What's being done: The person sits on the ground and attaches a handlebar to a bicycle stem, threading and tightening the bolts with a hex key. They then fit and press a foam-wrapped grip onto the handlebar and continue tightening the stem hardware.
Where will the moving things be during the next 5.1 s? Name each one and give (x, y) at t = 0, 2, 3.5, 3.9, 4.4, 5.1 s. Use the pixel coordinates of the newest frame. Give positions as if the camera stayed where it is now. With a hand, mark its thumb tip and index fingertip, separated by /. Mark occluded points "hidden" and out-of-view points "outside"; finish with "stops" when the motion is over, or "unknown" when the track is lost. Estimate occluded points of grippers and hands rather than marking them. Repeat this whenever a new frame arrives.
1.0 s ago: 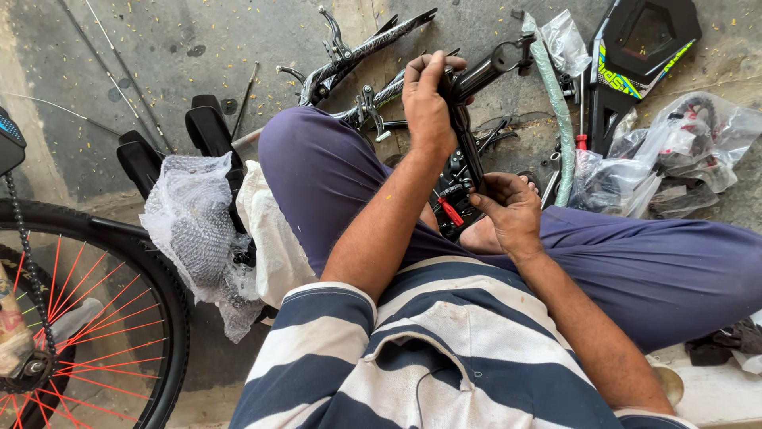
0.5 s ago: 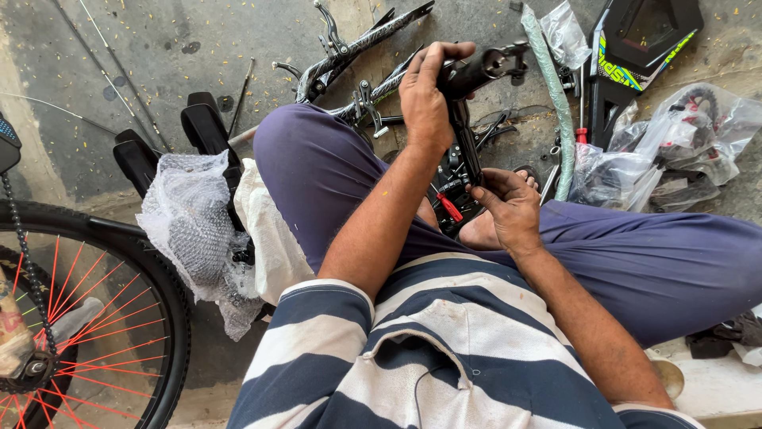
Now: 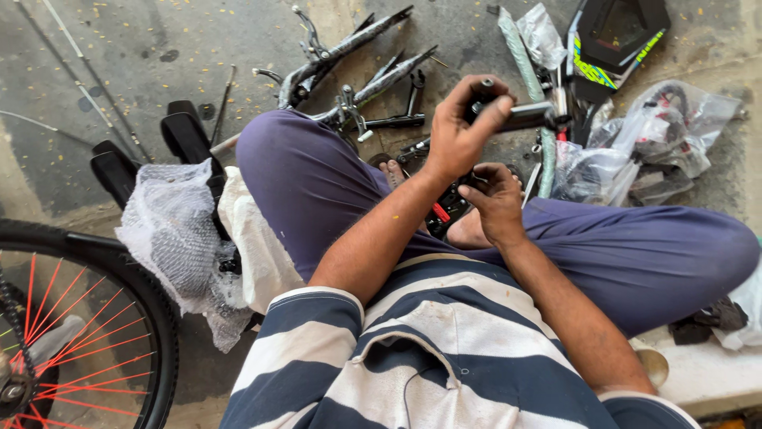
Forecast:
black bicycle stem: (491, 117) hidden hidden hidden (421, 78) (421, 78)
long stem bolt: hidden (463, 148) (473, 131) (455, 131) (454, 134) (441, 139)
left hand: (506, 104)/(502, 92) (436, 108)/(436, 104) (473, 96)/(474, 96) (455, 91)/(458, 88) (455, 96)/(454, 99) (439, 107)/(437, 110)
right hand: (462, 190)/(475, 170) (451, 182)/(456, 173) (479, 152)/(490, 144) (468, 158)/(469, 155) (467, 149)/(476, 147) (460, 156)/(466, 152)

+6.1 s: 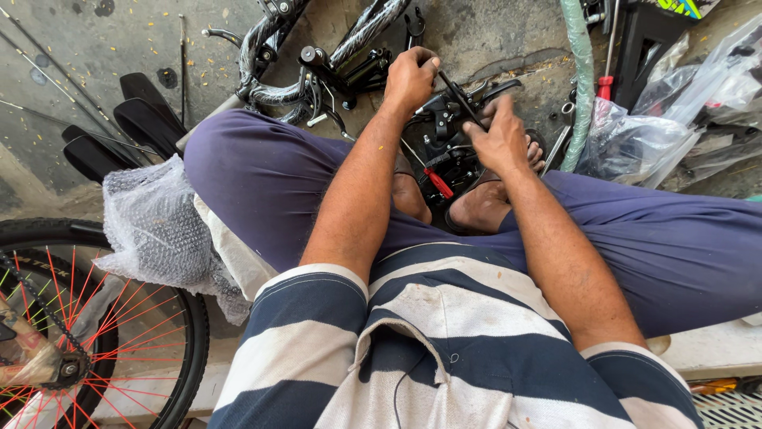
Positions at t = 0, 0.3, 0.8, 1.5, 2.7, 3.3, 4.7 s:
black bicycle stem: (414, 33) (414, 33) (466, 74) (526, 191) (379, 138) (380, 125) (401, 150)
long stem bolt: (457, 95) (476, 95) (552, 142) (512, 157) hidden hidden hidden
stem wedge nut: hidden hidden hidden hidden (478, 170) (461, 192) (465, 192)
left hand: (437, 56)/(437, 56) (408, 62)/(405, 62) (445, 68)/(445, 62) (549, 184)/(530, 140) (315, 44)/(354, 43) (307, 35)/(329, 41) (349, 48)/(363, 56)
right hand: (471, 125)/(488, 111) (474, 141)/(473, 120) (595, 177)/(599, 166) (564, 217)/(581, 207) (479, 170)/(478, 144) (464, 203)/(474, 191) (447, 202)/(461, 176)

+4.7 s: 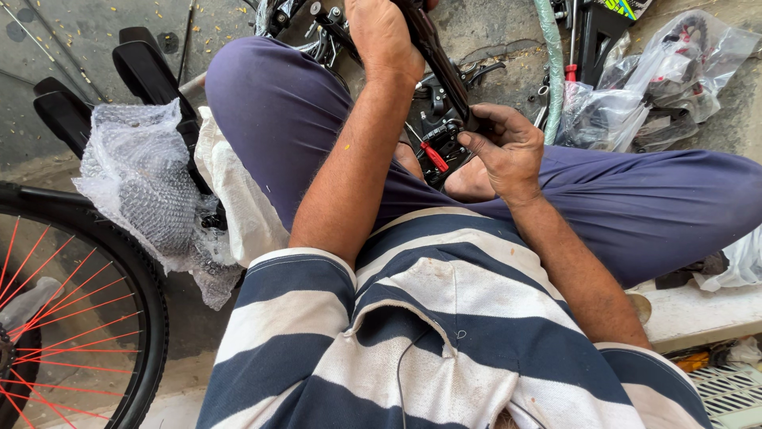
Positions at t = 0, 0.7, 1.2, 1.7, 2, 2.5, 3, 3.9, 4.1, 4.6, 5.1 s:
stem wedge nut: (479, 125) (476, 126) (473, 127) (476, 127) (475, 126) (471, 127) (470, 129) (471, 128) (469, 127) (469, 126) (460, 125)
right hand: (461, 138)/(475, 110) (461, 138)/(475, 112) (461, 140)/(474, 113) (462, 139)/(474, 113) (460, 141)/(474, 113) (458, 142)/(471, 116) (458, 141)/(471, 115) (460, 142)/(473, 114) (460, 141)/(472, 113) (459, 140)/(472, 112) (460, 136)/(460, 107)

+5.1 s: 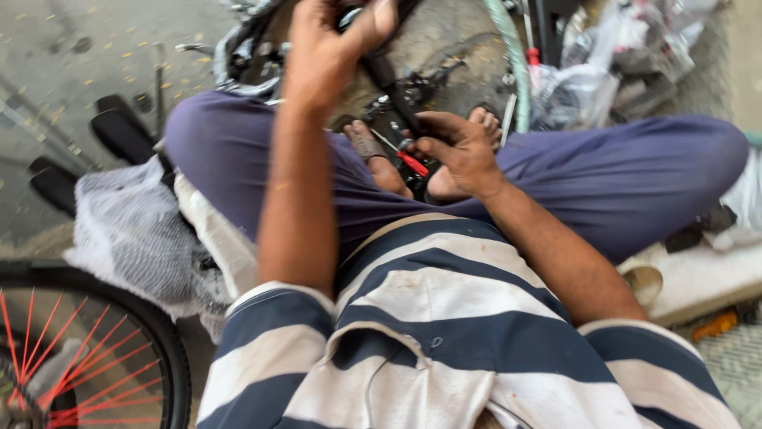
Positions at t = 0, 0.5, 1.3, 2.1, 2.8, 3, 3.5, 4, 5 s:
black bicycle stem: (381, 72) (365, 63) (363, 4) (384, 11) (397, 57) (401, 60) (400, 66) (382, 51) (379, 76)
stem wedge nut: (421, 133) (439, 73) hidden hidden hidden hidden hidden hidden (452, 99)
small metal clamp bolt: hidden hidden hidden hidden (413, 39) (410, 38) (395, 38) (388, 36) (376, 20)
left hand: (386, 21)/(378, 7) (373, 25)/(365, 13) (384, 10)/outside (417, 23)/outside (414, 77)/(392, 18) (417, 80)/(397, 20) (417, 80)/(396, 20) (415, 67)/outside (399, 41)/outside
right hand: (424, 144)/(419, 116) (449, 105)/(451, 80) (439, 87)/(452, 68) outside (426, 27)/outside (423, 32)/(431, 0) (404, 46)/(407, 25) (479, 7)/outside (456, 90)/(464, 86)

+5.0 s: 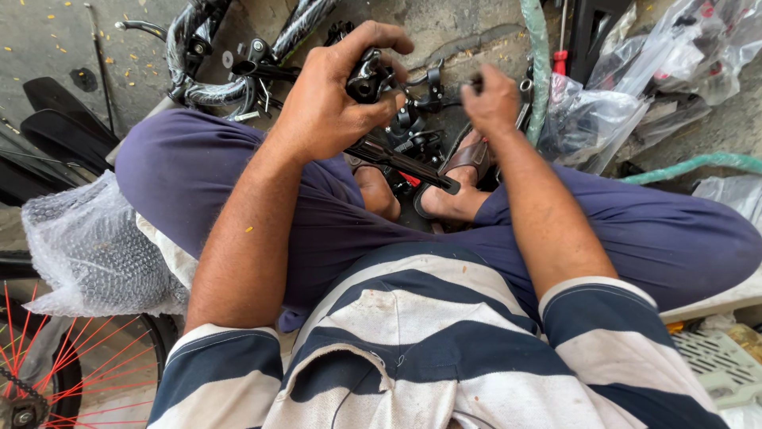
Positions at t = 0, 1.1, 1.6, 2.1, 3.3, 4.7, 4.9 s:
black bicycle stem: (371, 145) (388, 170) (386, 186) (394, 187) (383, 193) (365, 79) (352, 50)
stem wedge nut: (452, 187) (517, 256) (516, 285) (511, 284) (480, 280) hidden hidden
small metal clamp bolt: (371, 74) (397, 67) (396, 88) (404, 105) (416, 127) hidden hidden
left hand: (399, 101)/(408, 49) (403, 106)/(426, 28) (405, 129)/(432, 46) (421, 142)/(449, 46) (415, 160)/(451, 69) (399, 90)/(373, 25) (388, 59)/outside
right hand: (464, 86)/(474, 82) (437, 84)/(443, 71) (433, 98)/(447, 78) (413, 134)/(412, 119) (445, 155)/(439, 135) (481, 84)/(510, 81) (528, 123)/(536, 127)

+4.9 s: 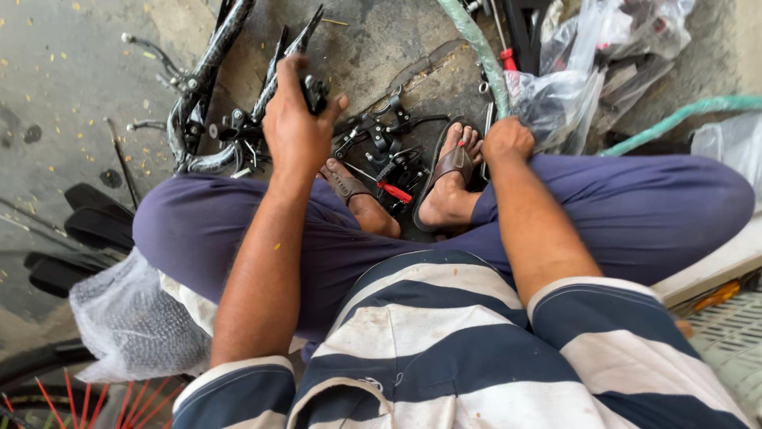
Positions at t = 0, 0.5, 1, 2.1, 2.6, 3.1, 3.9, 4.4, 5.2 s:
black bicycle stem: (313, 98) (320, 75) (301, 55) (307, 21) (302, 44) (346, 48) (416, 95) (390, 79) (420, 113)
handlebar in green wrap: (487, 57) (486, 28) (471, 71) (500, 279) (477, 370) (415, 412) (413, 318) (393, 271) (408, 293)
left hand: (345, 97)/(300, 57) (343, 88)/(305, 61) (327, 50)/(290, 53) (339, 39)/(310, 24) (340, 60)/(309, 30) (357, 66)/(332, 42) (423, 124)/(399, 99) (403, 104)/(374, 87) (424, 131)/(409, 113)
right hand: (503, 120)/(512, 123) (496, 88)/(509, 80) (495, 124)/(501, 118) (609, 271)/(584, 258) (577, 299)/(551, 286) (533, 278)/(506, 273) (507, 255)/(480, 244) (509, 265)/(529, 228) (506, 243)/(496, 249)

